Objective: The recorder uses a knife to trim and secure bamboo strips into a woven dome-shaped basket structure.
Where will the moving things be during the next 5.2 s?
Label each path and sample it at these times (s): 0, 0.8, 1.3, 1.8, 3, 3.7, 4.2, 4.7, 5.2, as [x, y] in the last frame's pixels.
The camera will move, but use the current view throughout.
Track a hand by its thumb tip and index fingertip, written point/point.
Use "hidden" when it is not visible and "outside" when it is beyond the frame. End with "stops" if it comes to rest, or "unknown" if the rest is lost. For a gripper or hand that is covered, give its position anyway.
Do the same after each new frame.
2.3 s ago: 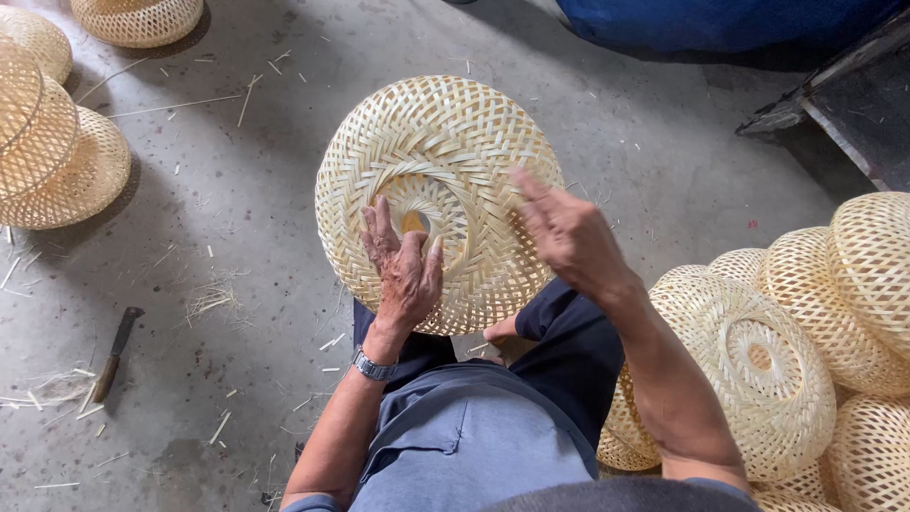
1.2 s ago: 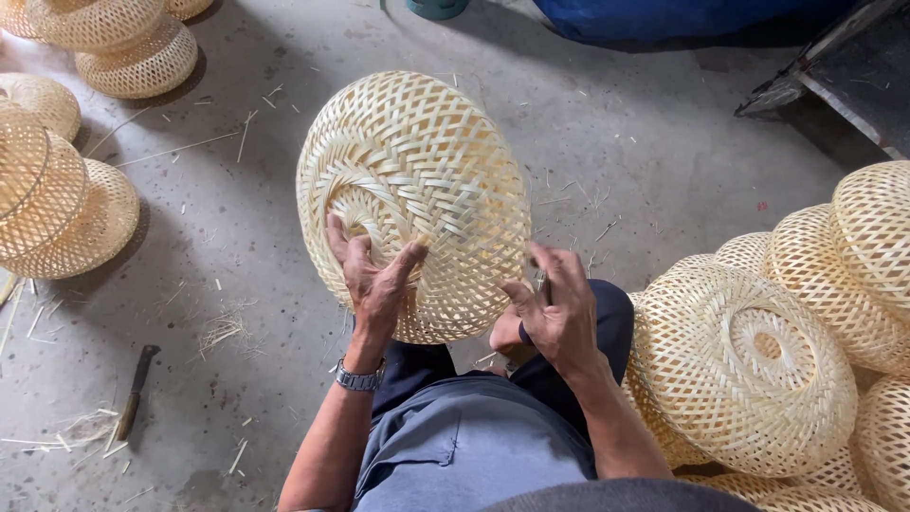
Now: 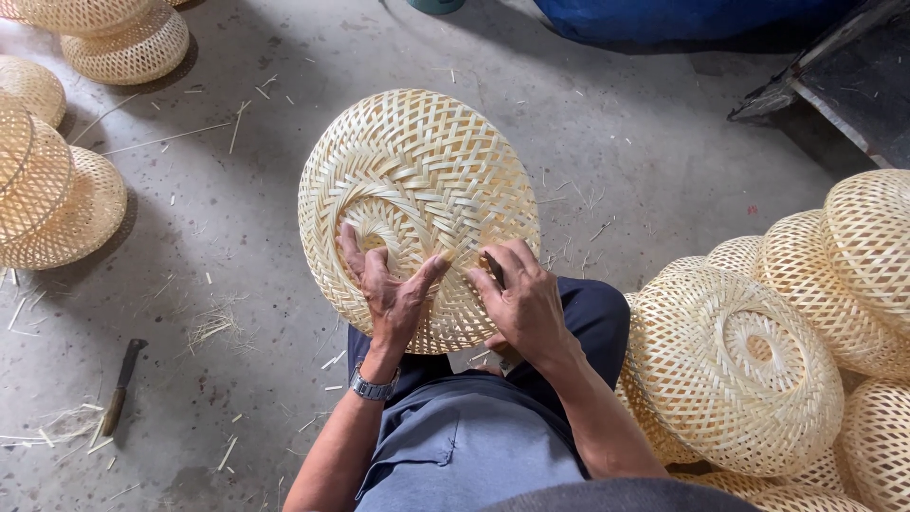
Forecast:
woven bamboo dome basket: [418, 220] [420, 221] [408, 215] [411, 218] [385, 211] [400, 225] [385, 215] [389, 216] [410, 226]
pointed knife with long wooden handle: [502, 306] [506, 312] [550, 304] [545, 302] [574, 280] [571, 288] [568, 294] [587, 281] [563, 305]
left hand: [442, 263]/[399, 253] [444, 263]/[398, 260] [410, 245]/[378, 245] [422, 256]/[383, 248] [449, 278]/[387, 240] [448, 281]/[389, 251] [453, 282]/[391, 243] [452, 286]/[393, 241] [455, 295]/[398, 256]
right hand: [473, 275]/[484, 250] [462, 272]/[463, 239] [516, 255]/[528, 234] [489, 266]/[513, 240] [491, 270]/[486, 215] [519, 239]/[514, 206] [495, 271]/[504, 212] [509, 280]/[473, 240] [491, 343]/[469, 270]

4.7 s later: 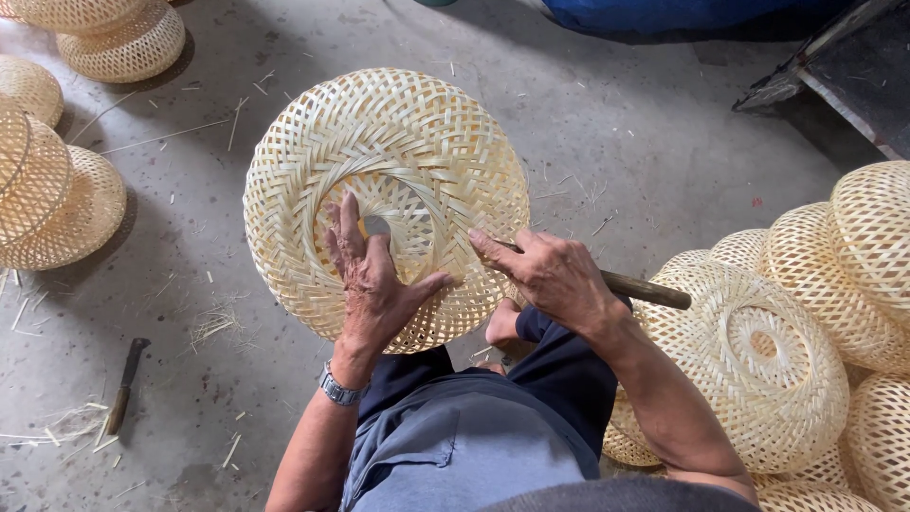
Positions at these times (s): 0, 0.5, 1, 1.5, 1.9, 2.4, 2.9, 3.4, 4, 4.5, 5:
woven bamboo dome basket: [387, 210] [408, 220] [395, 223] [376, 208] [387, 218] [377, 209] [383, 224] [379, 217] [370, 216] [400, 218] [399, 216]
pointed knife with long wooden handle: [587, 276] [562, 300] [571, 283] [542, 304] [555, 291] [528, 298] [552, 306] [564, 273] [554, 314] [576, 275] [583, 274]
left hand: [451, 281]/[391, 236] [454, 290]/[396, 251] [449, 278]/[389, 247] [452, 274]/[389, 244] [445, 274]/[384, 248] [444, 271]/[380, 249] [447, 274]/[382, 249] [441, 270]/[381, 250] [441, 272]/[381, 251] [447, 284]/[389, 257] [446, 289]/[389, 259]
right hand: [508, 274]/[471, 234] [490, 338]/[467, 265] [542, 253]/[563, 213] [468, 277]/[469, 222] [515, 254]/[513, 219] [480, 274]/[490, 220] [494, 282]/[477, 236] [537, 248]/[542, 212] [494, 310]/[461, 263] [497, 257]/[496, 199] [506, 255]/[477, 221]

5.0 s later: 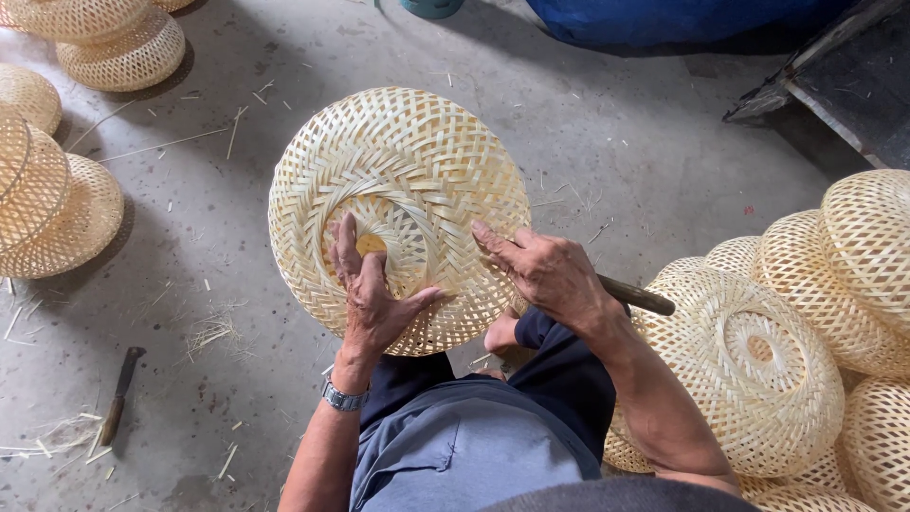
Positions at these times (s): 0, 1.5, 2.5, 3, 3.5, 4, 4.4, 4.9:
woven bamboo dome basket: [398, 220] [404, 225] [397, 227] [396, 228] [363, 210] [408, 228] [415, 209] [414, 220]
pointed knife with long wooden handle: [580, 277] [580, 310] [558, 298] [555, 297] [526, 282] [570, 285] [574, 291] [582, 290]
left hand: [445, 293]/[388, 263] [450, 293]/[395, 270] [440, 291]/[384, 274] [450, 296]/[391, 279] [455, 286]/[393, 275] [458, 290]/[399, 269] [466, 286]/[411, 266] [468, 283]/[410, 256]
right hand: [504, 259]/[476, 225] [475, 327]/[482, 220] [488, 265]/[506, 208] [487, 259]/[504, 199] [485, 248]/[490, 208] [510, 266]/[494, 221] [514, 254]/[513, 218] [512, 255]/[510, 215]

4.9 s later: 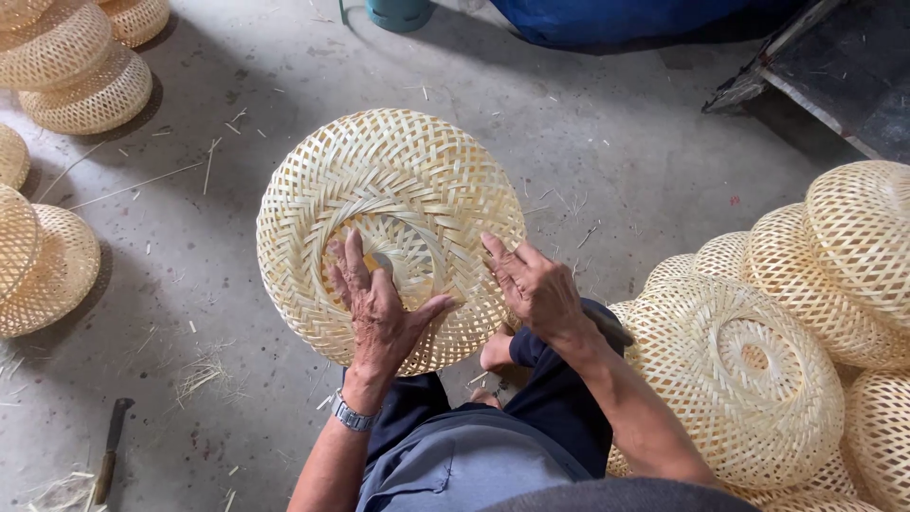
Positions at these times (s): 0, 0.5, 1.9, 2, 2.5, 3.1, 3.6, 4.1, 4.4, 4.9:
woven bamboo dome basket: [391, 242] [399, 231] [404, 230] [407, 230] [379, 222] [373, 225] [381, 241] [381, 236] [376, 232] [391, 249]
pointed knife with long wooden handle: [564, 299] [568, 289] [620, 253] [619, 271] [566, 306] [553, 288] [576, 275] [556, 268] [566, 250] [585, 237]
left hand: [451, 301]/[390, 279] [463, 296]/[399, 274] [432, 284]/[376, 267] [428, 284]/[377, 265] [434, 283]/[373, 269] [439, 290]/[380, 275] [443, 298]/[381, 274] [443, 301]/[384, 272] [445, 310]/[385, 267] [433, 326]/[386, 283]
right hand: [493, 269]/[486, 230] [503, 247]/[495, 207] [585, 196]/[593, 158] [554, 222]/[563, 184] [493, 284]/[495, 225] [467, 270]/[463, 209] [508, 225]/[500, 188] [475, 256]/[471, 202] [472, 253]/[447, 206] [542, 176]/[540, 144]

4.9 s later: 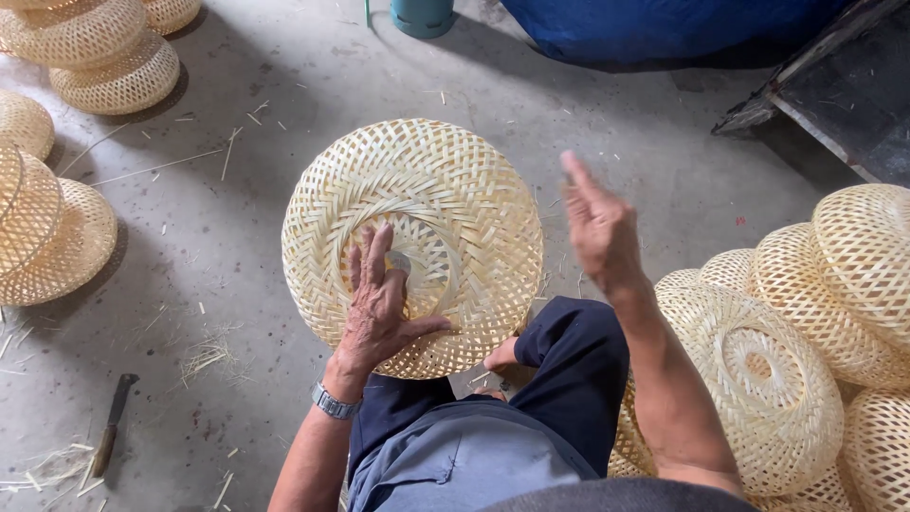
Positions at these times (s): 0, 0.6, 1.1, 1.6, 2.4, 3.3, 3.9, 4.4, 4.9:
woven bamboo dome basket: [412, 247] [415, 250] [420, 249] [417, 252] [420, 255] [428, 243] [426, 245] [426, 245] [407, 227]
pointed knife with long wooden handle: [604, 249] [556, 307] [508, 326] [514, 329] [511, 326] [538, 333] [506, 339] [536, 335] [568, 330]
left hand: [447, 326]/[405, 280] [434, 281]/[399, 275] [445, 281]/[407, 278] [445, 283]/[406, 280] [450, 288]/[409, 282] [432, 249]/[397, 258] [437, 255]/[401, 262] [439, 253]/[404, 266] [440, 246]/[393, 252]
right hand: [568, 187]/[567, 156] [510, 271]/[521, 232] [466, 299]/[467, 255] [459, 311]/[460, 261] [459, 299]/[466, 254] [506, 291]/[518, 250] [478, 298]/[485, 272] [453, 324]/[448, 315] [502, 314]/[508, 262]

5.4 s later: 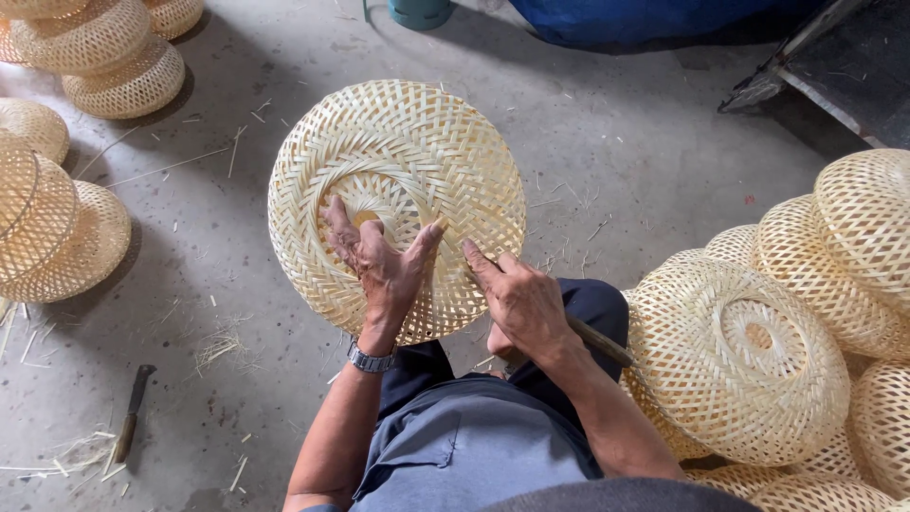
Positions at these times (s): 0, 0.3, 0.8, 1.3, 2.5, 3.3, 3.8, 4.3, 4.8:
woven bamboo dome basket: [397, 212] [402, 216] [413, 212] [428, 220] [437, 229] [425, 204] [418, 208] [432, 228] [425, 192]
pointed knife with long wooden handle: [552, 313] [551, 308] [547, 334] [527, 294] [548, 244] [556, 268] [561, 261] [558, 264] [561, 281]
left hand: [438, 230]/[391, 240] [425, 225]/[386, 239] [398, 210]/[382, 219] [403, 213]/[399, 224] [421, 224]/[400, 242] [421, 225]/[393, 227] [427, 234]/[388, 230] [429, 246]/[400, 236] [435, 256]/[391, 239]
right hand: [488, 288]/[468, 242] [530, 248]/[531, 216] [549, 284]/[533, 281] [477, 274]/[491, 245] [511, 253]/[500, 240] [510, 243]/[522, 208] [517, 243]/[509, 208] [513, 270]/[501, 236] [540, 237]/[529, 228]

